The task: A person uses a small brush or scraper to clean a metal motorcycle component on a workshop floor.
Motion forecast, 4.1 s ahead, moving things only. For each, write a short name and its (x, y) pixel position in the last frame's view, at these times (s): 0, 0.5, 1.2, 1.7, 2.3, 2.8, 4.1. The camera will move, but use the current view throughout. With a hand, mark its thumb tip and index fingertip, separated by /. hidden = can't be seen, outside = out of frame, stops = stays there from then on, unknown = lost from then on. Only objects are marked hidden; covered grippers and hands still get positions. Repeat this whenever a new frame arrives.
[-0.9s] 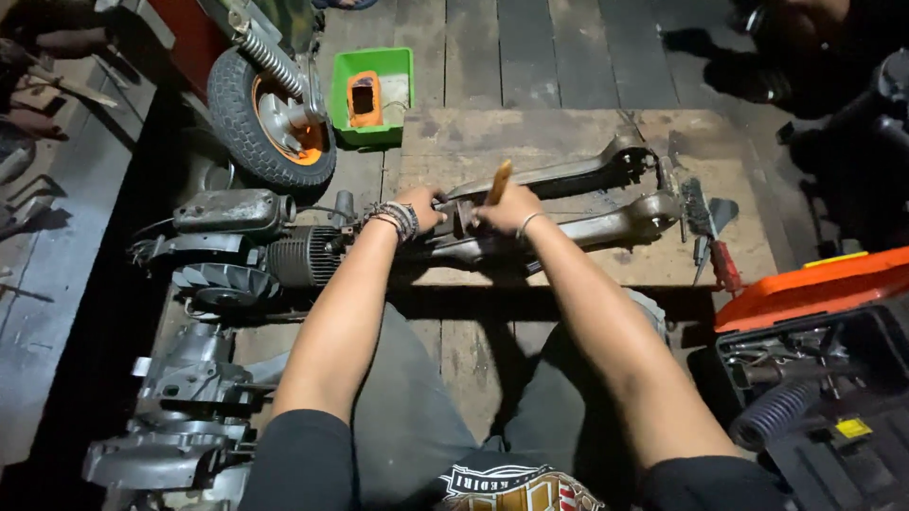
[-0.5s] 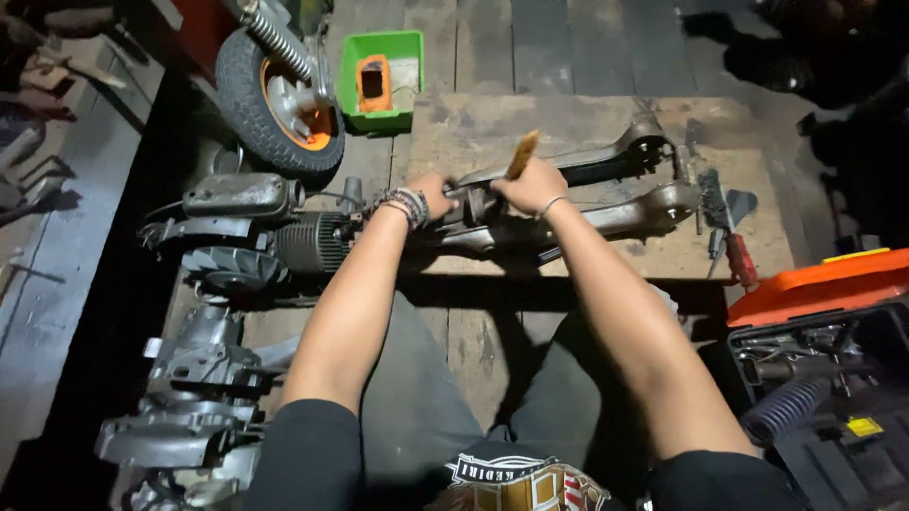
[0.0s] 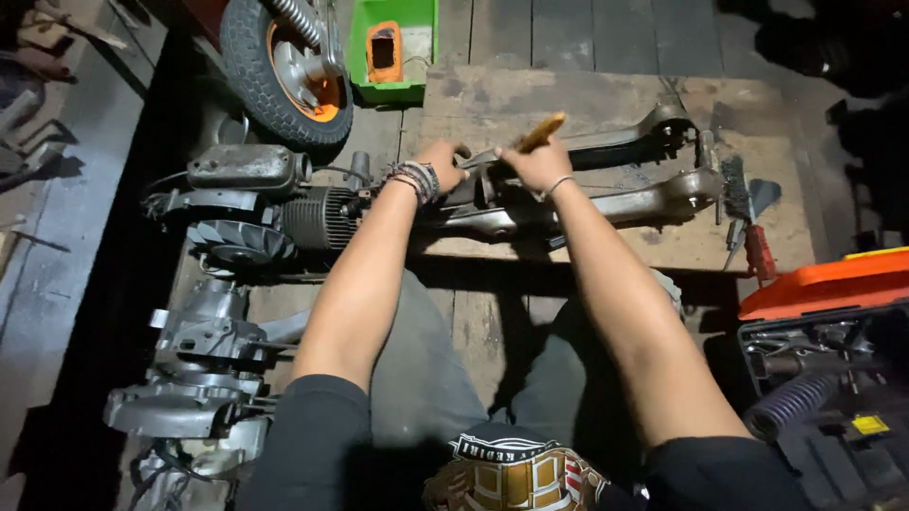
small wooden-handled brush: (537, 136) (514, 142) (536, 123) (515, 136) (477, 159) (476, 173) (392, 207)
left hand: (469, 170)/(467, 156) (469, 175)/(468, 161) (454, 173)/(451, 159) (388, 191)/(384, 186) (430, 177)/(425, 172) (425, 196)/(417, 186) (345, 201)/(333, 216)
right hand: (501, 155)/(514, 148) (490, 156)/(513, 157) (499, 133)/(514, 131) (476, 152)/(489, 149) (470, 163)/(480, 164) (458, 164)/(476, 158) (380, 213)/(395, 207)

